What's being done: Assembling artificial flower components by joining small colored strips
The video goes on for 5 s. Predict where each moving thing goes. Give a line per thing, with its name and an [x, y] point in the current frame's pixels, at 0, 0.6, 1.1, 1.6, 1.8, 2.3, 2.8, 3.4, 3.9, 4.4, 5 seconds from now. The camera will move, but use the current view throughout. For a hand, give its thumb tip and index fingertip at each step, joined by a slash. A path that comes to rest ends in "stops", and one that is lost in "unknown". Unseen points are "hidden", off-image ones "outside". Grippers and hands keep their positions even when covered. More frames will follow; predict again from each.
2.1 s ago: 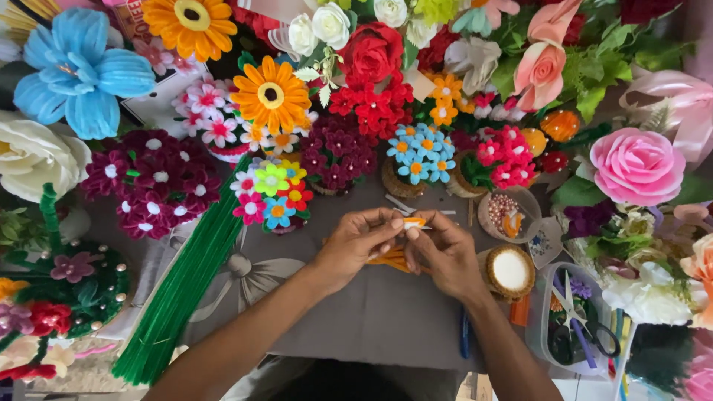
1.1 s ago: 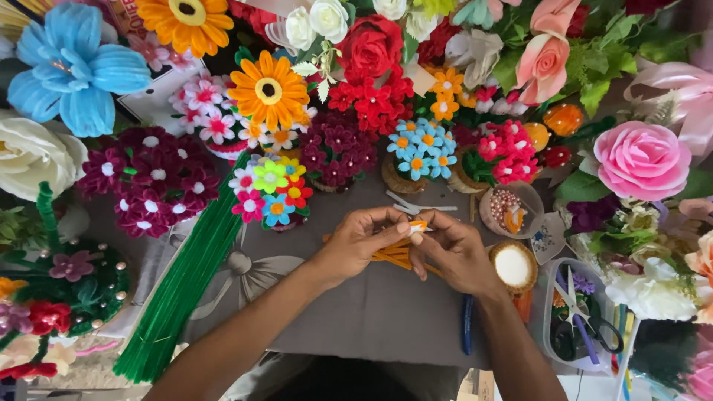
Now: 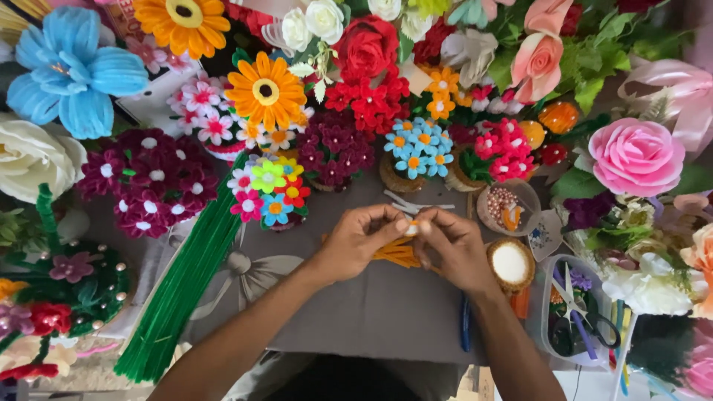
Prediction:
right hand: [417, 223]/[411, 231] [420, 217]/[416, 227] [429, 215]/[422, 224] [427, 211]/[419, 222] [426, 214]/[421, 224] [412, 226]/[410, 223] [413, 229]/[413, 229] [420, 225]/[411, 223] [428, 216]/[421, 222] [429, 211]/[420, 220] [421, 217]/[413, 220]

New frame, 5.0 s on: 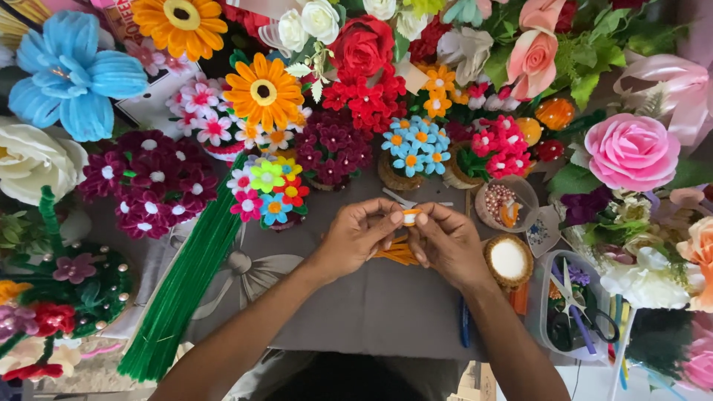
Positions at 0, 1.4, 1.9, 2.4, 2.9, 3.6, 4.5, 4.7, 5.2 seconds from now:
orange and white pipe-cleaner petal: [410, 217] [411, 217] [520, 206] [521, 213] stops
short orange pipe-cleaner strip: hidden hidden hidden hidden hidden [390, 213] [388, 219] [390, 224] [394, 228]
left hand: [401, 217]/[405, 219] [400, 219]/[406, 220] [400, 225]/[399, 224] [394, 211]/[393, 214] [391, 204]/[393, 209] [391, 206]/[389, 202] [373, 195]/[381, 189] [376, 198]/[383, 195] [380, 198]/[386, 198]
right hand: [418, 215]/[410, 218] [423, 210]/[417, 215] [532, 209]/[532, 212] [421, 265]/[418, 258] [392, 264]/[394, 258] [401, 247]/[399, 240] [398, 254]/[397, 252] [400, 258]/[401, 259] [400, 263]/[402, 264]

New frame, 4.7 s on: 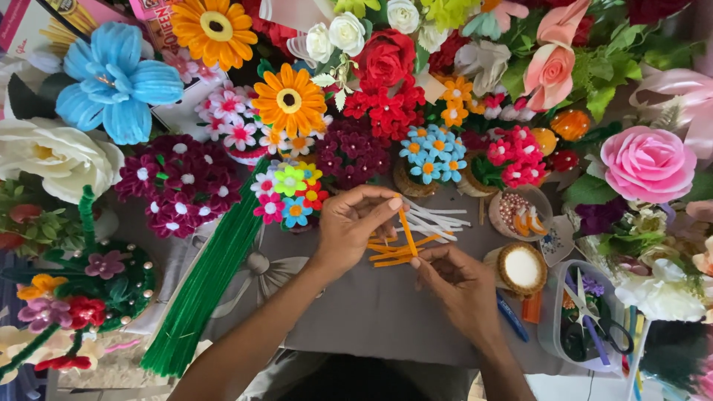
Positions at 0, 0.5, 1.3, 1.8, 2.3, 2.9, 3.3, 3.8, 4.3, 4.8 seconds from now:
short orange pipe-cleaner strip: [407, 229] [411, 234] [406, 242] [418, 239] [417, 249] [420, 237] [418, 242] [420, 251] [428, 239] [429, 235]
left hand: [394, 204]/[401, 201] [398, 204]/[403, 204] [413, 219]/[414, 217] [419, 234]/[424, 229] [419, 246]/[426, 244] [417, 239]/[420, 235] [417, 244]/[420, 241] [418, 254]/[420, 251] [422, 250]/[426, 237] [415, 239]/[420, 234]
right hand: [416, 263]/[416, 264] [415, 268]/[417, 269] [436, 247]/[437, 246] [429, 239]/[432, 232] [426, 246]/[430, 241] [429, 244]/[428, 237] [428, 245]/[426, 238] [428, 254]/[422, 249] [444, 241]/[442, 236] [446, 238]/[445, 234]

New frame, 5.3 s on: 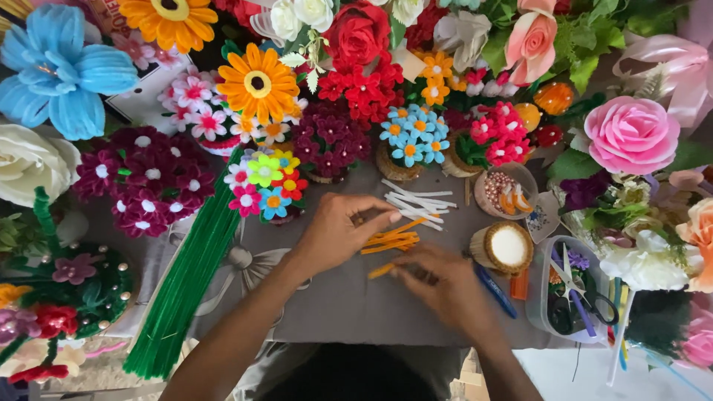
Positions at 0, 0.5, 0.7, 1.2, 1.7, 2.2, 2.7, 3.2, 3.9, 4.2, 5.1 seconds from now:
short white pipe-cleaner strip: hidden hidden hidden [407, 211] [393, 203] [389, 226] [401, 233] [400, 228] [405, 219] [407, 225] [407, 233]
left hand: [396, 217]/[399, 217] [387, 216]/[392, 212] [388, 216]/[393, 216] [395, 220]/[400, 216] [389, 201]/[393, 198] [396, 208]/[404, 206] [402, 224]/[408, 219] [401, 229]/[406, 223] [400, 228]/[404, 221] [401, 234]/[406, 228] [404, 239]/[410, 233]
right hand: [394, 275]/[391, 265] [435, 228]/[434, 220] [436, 228]/[435, 224] [433, 233]/[431, 228] [415, 237]/[410, 228] [425, 233]/[422, 228] [419, 224]/[417, 221] [414, 225]/[415, 220] [416, 225]/[415, 213] [417, 228]/[410, 219] [416, 233]/[415, 231]

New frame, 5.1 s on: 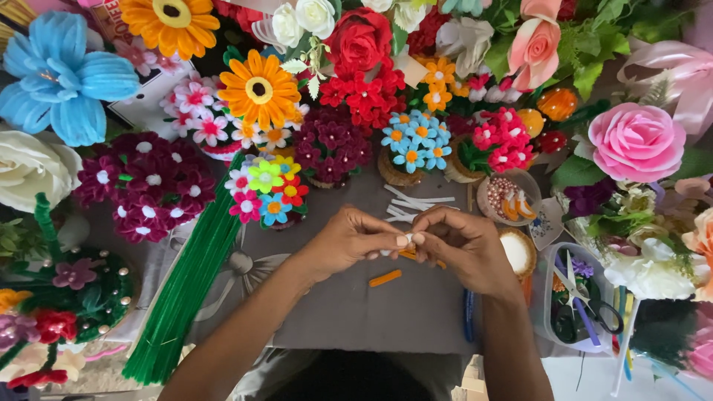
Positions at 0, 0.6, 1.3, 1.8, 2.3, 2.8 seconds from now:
short white pipe-cleaner strip: [409, 238] [414, 225] [395, 275] stops
left hand: [406, 245]/[412, 238] [405, 234]/[410, 228] [399, 230]/[397, 216] [389, 224]/[392, 223] [393, 217]/[400, 211] [407, 214]/[408, 209]
right hand: [418, 238]/[417, 237] [428, 225]/[426, 218] [410, 275]/[408, 273] [423, 232]/[418, 214] [425, 212]/[419, 209] [410, 218]/[408, 210]

